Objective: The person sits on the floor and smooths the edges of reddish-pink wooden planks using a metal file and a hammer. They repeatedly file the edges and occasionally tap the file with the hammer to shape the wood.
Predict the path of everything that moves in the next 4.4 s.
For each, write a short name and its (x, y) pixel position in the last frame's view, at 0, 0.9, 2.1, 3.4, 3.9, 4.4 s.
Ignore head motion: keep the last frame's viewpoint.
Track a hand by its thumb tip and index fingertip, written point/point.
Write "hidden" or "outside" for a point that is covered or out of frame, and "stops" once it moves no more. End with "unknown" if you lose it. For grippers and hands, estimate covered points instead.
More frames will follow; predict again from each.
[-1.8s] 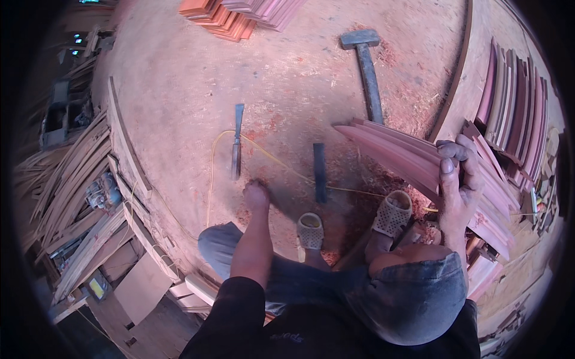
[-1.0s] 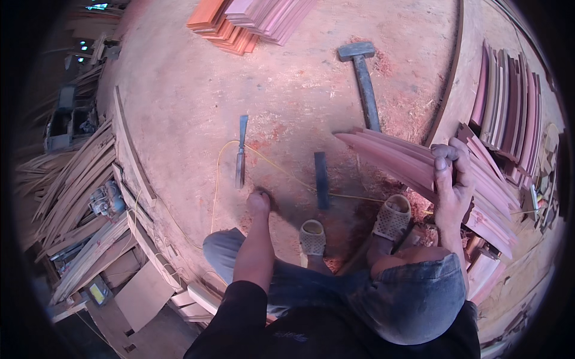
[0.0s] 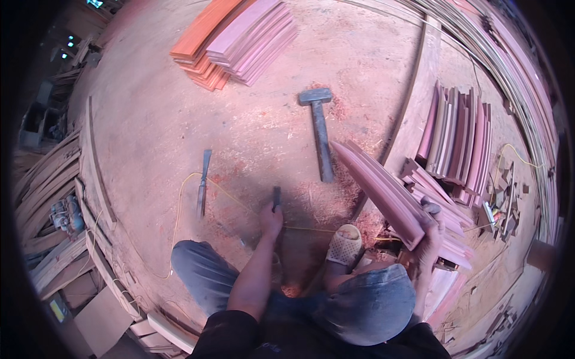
pink wooden molding plank: (382, 193) (354, 191) (348, 199) (338, 204) (341, 201) (339, 197)
flat dark metal file: (277, 208) (281, 196) (285, 196) (327, 197) (289, 187) (350, 231)
gray sledge hammer: (319, 128) (305, 127) stops
left hand: (279, 207)/(277, 206) (294, 174)/(297, 165) (290, 179)/(295, 173) (314, 213)/(319, 198) (292, 177)/(293, 176) (358, 247)/(363, 227)
right hand: (423, 221)/(425, 212) (408, 178)/(386, 181) (382, 201)/(364, 196) (368, 212)/(352, 207) (374, 210)/(360, 203) (380, 208)/(366, 202)

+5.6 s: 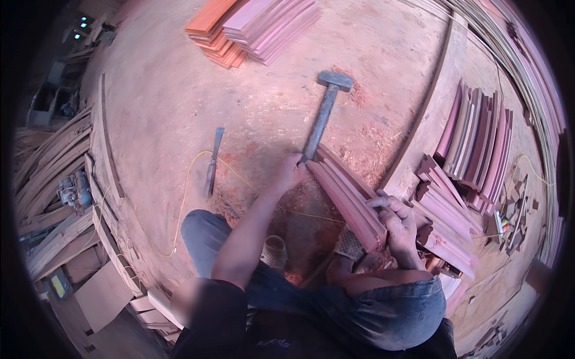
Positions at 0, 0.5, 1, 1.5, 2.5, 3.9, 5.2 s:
flat dark metal file: (297, 166) (300, 167) (302, 167) (299, 166) (310, 176) (310, 178) (319, 183)
left hand: (302, 161)/(304, 161) (365, 258)/(367, 252) (304, 166)/(305, 166) (304, 163)/(305, 161) (312, 174)/(312, 174) (313, 176)/(316, 173) (320, 183)/(320, 180)
right hand: (384, 214)/(370, 206) (383, 216)/(368, 208) (377, 221)/(364, 213) (380, 221)/(367, 213) (375, 222)/(362, 216) (373, 219)/(360, 213) (373, 213)/(361, 207)

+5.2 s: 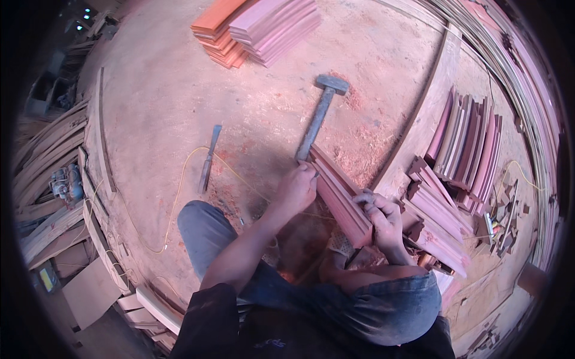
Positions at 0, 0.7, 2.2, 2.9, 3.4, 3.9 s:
flat dark metal file: (314, 180) hidden (304, 169) (305, 174) (302, 174) (308, 187)
left hand: (315, 179)/(315, 176) (343, 233)/(341, 231) (305, 170)/(311, 169) (307, 173)/(309, 171) (303, 179)/(307, 180) (308, 186)/(309, 187)
right hand: (367, 206)/(356, 200) (366, 208)/(355, 202) (375, 213)/(363, 204) (370, 216)/(359, 208) (366, 217)/(355, 212) (366, 217)/(355, 212)

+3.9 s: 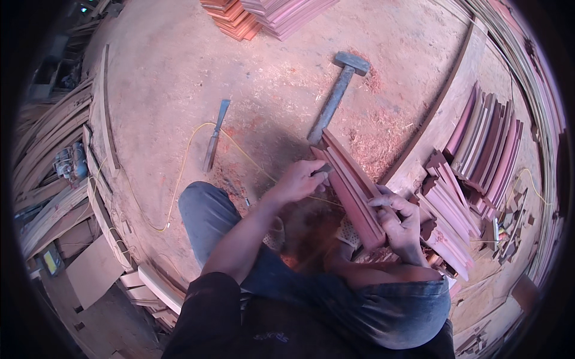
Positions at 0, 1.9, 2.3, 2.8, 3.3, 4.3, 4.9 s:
pink wooden molding plank: (352, 189) (352, 190) (358, 188) (359, 187) (367, 183) stops
flat dark metal file: (320, 171) hidden (321, 162) (327, 164) (320, 153) (312, 144) (312, 137)
left hand: (320, 170)/(322, 171) (345, 204)/(346, 198) (324, 159)/(323, 160) (334, 167)/(334, 164) (327, 150)/(328, 140) (314, 145)/(314, 141) (316, 140)/(318, 140)
right hand: (381, 213)/(370, 205) (378, 206)/(368, 201) (384, 201)/(374, 196) (387, 197)/(378, 192) (400, 196)/(391, 190) (403, 199)/(394, 193) (405, 201)/(395, 197)

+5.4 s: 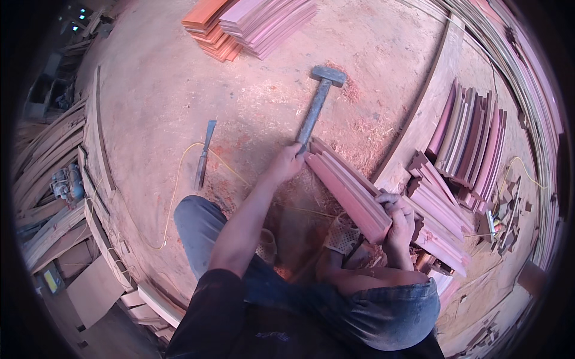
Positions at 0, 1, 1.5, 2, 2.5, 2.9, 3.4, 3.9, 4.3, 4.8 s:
pink wooden molding plank: (350, 190) (348, 193) (347, 190) (346, 193) (342, 196) (345, 195) (344, 195) (349, 192) (352, 191) (365, 186)
flat dark metal file: (299, 153) (289, 171) (324, 196) (298, 161) (284, 173) (293, 173) (297, 188) (302, 164) (306, 167) (303, 186)
left hand: (299, 154)/(305, 153) (301, 161)/(303, 159) (327, 206)/(334, 201) (298, 161)/(302, 161) (295, 161)/(298, 164) (299, 166)/(306, 166) (303, 181)/(312, 179) (303, 165)/(307, 162) (311, 168)/(319, 164) (291, 171)/(296, 176)
right hand: (388, 207)/(377, 201) (377, 201)/(366, 198) (375, 200)/(365, 196) (377, 209)/(368, 204) (372, 213)/(362, 210) (375, 210)/(365, 207) (375, 211)/(364, 206) (384, 209)/(376, 204) (393, 212)/(382, 207) (413, 202)/(402, 198)

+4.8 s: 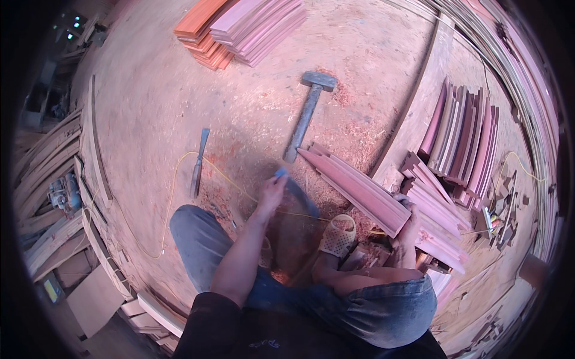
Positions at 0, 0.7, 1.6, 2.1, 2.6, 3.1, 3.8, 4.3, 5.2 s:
pink wooden molding plank: (358, 188) (365, 188) (359, 187) (360, 188) (355, 197) (348, 195) (353, 202) (478, 177) (485, 153)
flat dark metal file: (296, 191) (296, 191) (367, 195) (376, 220) (321, 191) (289, 162) (267, 162) (235, 162) (244, 171)
left hand: (285, 177)/(290, 182) (289, 199)/(293, 187) (362, 200)/(364, 182) (362, 222)/(364, 204) (318, 195)/(318, 184) (293, 161)/(289, 154) (268, 164)/(270, 151) (237, 166)/(239, 154) (244, 178)/(247, 166)
right hand: (407, 203)/(396, 199) (409, 196)/(394, 193) (403, 205)/(394, 200) (400, 215)/(391, 213) (388, 228)/(379, 212) (389, 224)/(383, 212) (374, 234)/(367, 224) (473, 230)/(471, 213) (423, 241)/(437, 218)

